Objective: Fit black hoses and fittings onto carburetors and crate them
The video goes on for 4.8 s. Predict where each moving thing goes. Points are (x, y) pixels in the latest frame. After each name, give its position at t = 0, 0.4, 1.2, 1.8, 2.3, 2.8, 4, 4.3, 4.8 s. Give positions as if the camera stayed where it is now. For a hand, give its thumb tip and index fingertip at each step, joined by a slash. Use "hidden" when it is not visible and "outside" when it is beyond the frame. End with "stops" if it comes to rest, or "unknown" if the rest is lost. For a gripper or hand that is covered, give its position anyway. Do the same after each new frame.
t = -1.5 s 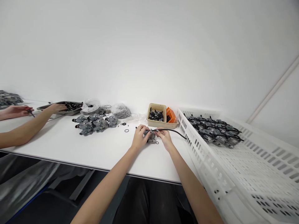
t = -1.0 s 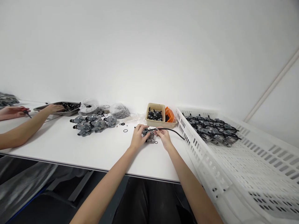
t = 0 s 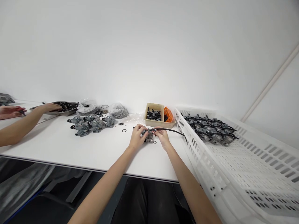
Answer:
black rubber hose: (170, 129) (170, 130) (169, 130) (169, 131) (170, 131) (170, 131) (170, 129) (174, 133) (172, 135)
left hand: (147, 131)/(147, 130) (147, 131)/(148, 128) (147, 132)/(147, 131) (148, 132)/(147, 131) (147, 131)/(148, 128) (147, 131)/(147, 129) (142, 128)/(141, 128) (138, 129)/(136, 129) (136, 132)/(135, 131)
right hand: (154, 129)/(154, 129) (154, 128)/(154, 130) (153, 130)/(154, 129) (153, 130)/(153, 129) (154, 129)/(154, 129) (153, 129)/(153, 129) (157, 130)/(159, 131) (161, 135)/(163, 135) (162, 141)/(161, 138)

